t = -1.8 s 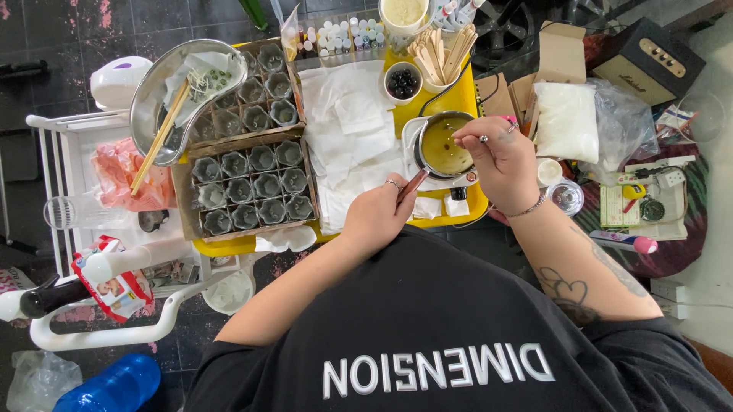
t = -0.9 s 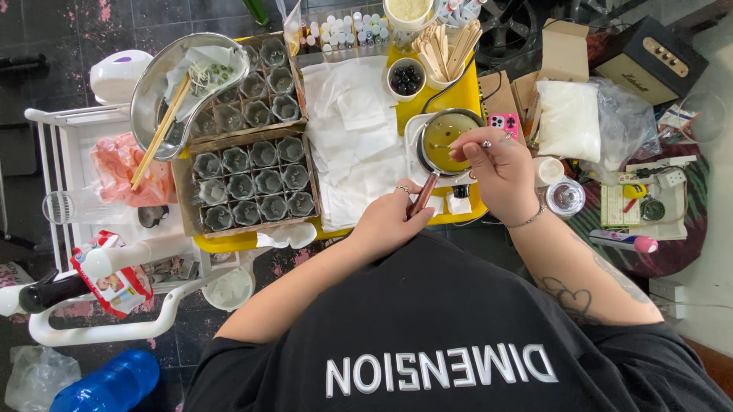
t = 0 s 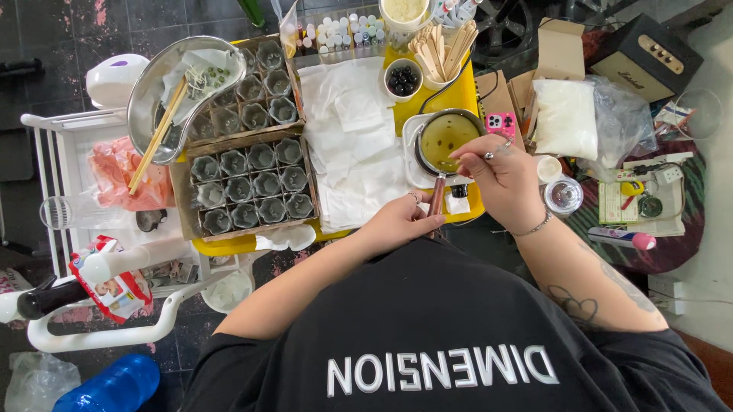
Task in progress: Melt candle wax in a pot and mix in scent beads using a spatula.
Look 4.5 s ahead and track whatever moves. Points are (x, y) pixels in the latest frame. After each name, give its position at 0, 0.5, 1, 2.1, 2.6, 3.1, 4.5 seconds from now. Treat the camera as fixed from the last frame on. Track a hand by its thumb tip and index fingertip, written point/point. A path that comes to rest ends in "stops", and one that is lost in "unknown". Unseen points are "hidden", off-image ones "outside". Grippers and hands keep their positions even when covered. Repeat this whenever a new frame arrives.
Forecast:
thin metal stirring spatula: (468, 160) (473, 138) (471, 145) (481, 154) (488, 145) (491, 145) (487, 156)
left hand: (442, 220)/(437, 205) (448, 228)/(442, 202) (446, 227)/(442, 204) (442, 226)/(435, 220) (450, 220)/(449, 211) (453, 217)/(447, 209) (419, 190)/(427, 198)
right hand: (466, 155)/(460, 156) (471, 132)/(463, 128) (478, 140)/(469, 140) (480, 147)/(472, 141) (497, 132)/(489, 137) (500, 132)/(489, 129) (501, 139)/(489, 136)

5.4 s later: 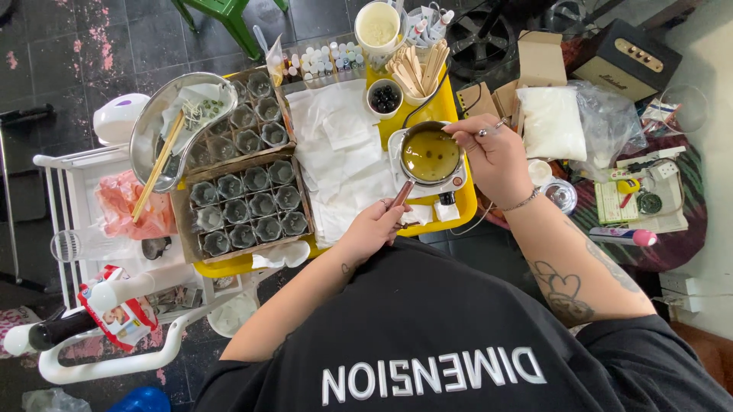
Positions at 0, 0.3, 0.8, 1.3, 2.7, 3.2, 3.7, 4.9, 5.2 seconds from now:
thin metal stirring spatula: (466, 136) (466, 157) (438, 155) (451, 170) (447, 165) (448, 156) (456, 175) (452, 146) (468, 155)
left hand: (401, 209)/(410, 212) (402, 208)/(411, 211) (406, 210)/(412, 212) (394, 212)/(400, 202) (394, 200)/(386, 204) (390, 203)/(384, 200) (385, 202)/(382, 196) (394, 207)/(385, 207) (391, 204)/(384, 205)
right hand: (459, 135)/(450, 132) (470, 154)/(462, 152) (428, 154)/(419, 150) (455, 166)/(451, 160) (444, 171)/(430, 165) (458, 164)/(423, 148) (456, 174)/(440, 174) (452, 152)/(434, 145) (467, 145)/(453, 139)

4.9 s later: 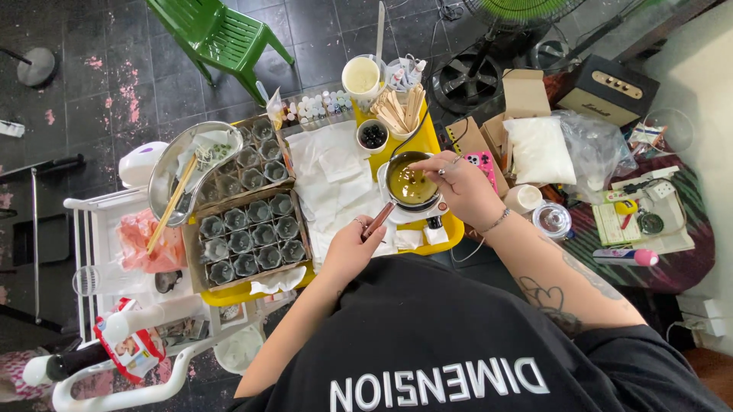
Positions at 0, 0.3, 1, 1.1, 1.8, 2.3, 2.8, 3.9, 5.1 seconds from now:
thin metal stirring spatula: (428, 173) (444, 180) (427, 173) (431, 173) (425, 179) (423, 184) (425, 181) (427, 175) (429, 173)
right hand: (429, 178)/(413, 173) (441, 171)/(429, 167) (424, 176)/(412, 158) (426, 176)/(417, 160) (429, 183)/(410, 165) (421, 179)/(410, 179) (419, 187)/(407, 178) (427, 167)/(416, 173) (437, 172)/(425, 172)

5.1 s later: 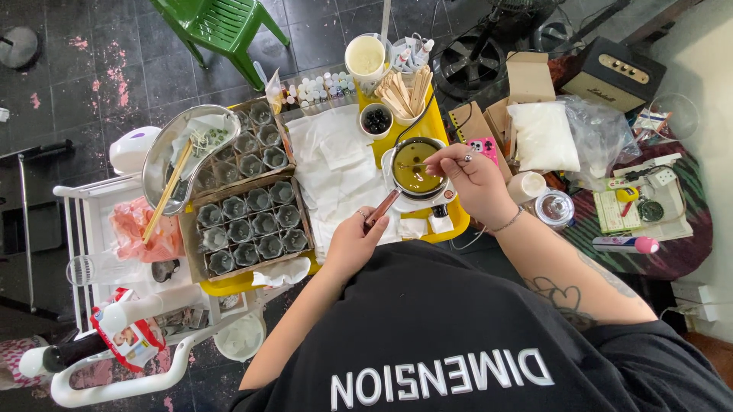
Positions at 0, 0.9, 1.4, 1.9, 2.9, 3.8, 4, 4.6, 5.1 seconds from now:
right hand: (443, 163)/(431, 163) (438, 167)/(425, 168) (436, 161)/(427, 158) (431, 172)/(419, 173) (428, 171)/(415, 171) (429, 155)/(418, 161) (424, 157)/(413, 158) (430, 158)/(418, 163) (435, 161)/(426, 157)

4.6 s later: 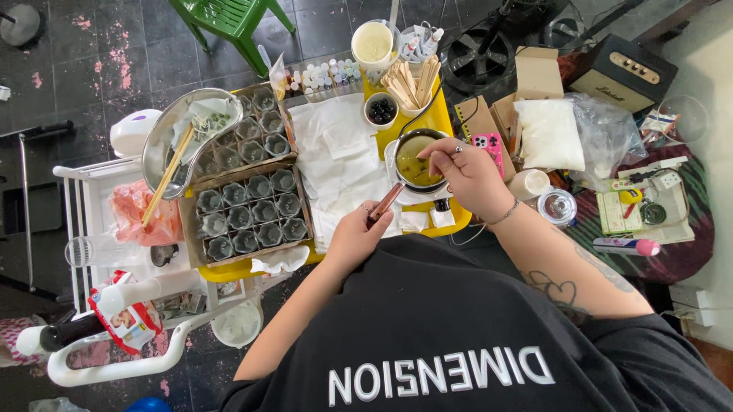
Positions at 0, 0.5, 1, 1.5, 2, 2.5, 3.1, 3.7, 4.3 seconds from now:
thin metal stirring spatula: (433, 161) (441, 156) (437, 166) (454, 149) (434, 162) (439, 160) (434, 161) (435, 165) (445, 155)
right hand: (436, 153)/(424, 157) (442, 156)/(432, 151) (437, 167)/(425, 166) (459, 144)/(449, 143) (437, 155)/(426, 154) (442, 151)/(430, 151) (438, 156)/(426, 154) (434, 162)/(423, 160) (443, 146)/(434, 146)

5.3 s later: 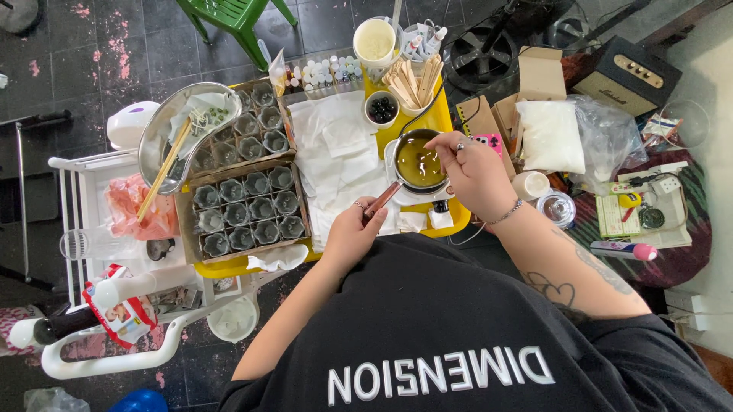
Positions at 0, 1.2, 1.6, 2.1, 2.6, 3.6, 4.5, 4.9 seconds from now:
right hand: (439, 149)/(431, 147) (434, 151)/(424, 153) (433, 159)/(421, 133) (431, 151)/(420, 149) (444, 150)/(427, 140) (430, 157)/(423, 154) (443, 140)/(435, 138) (441, 145)/(434, 143)

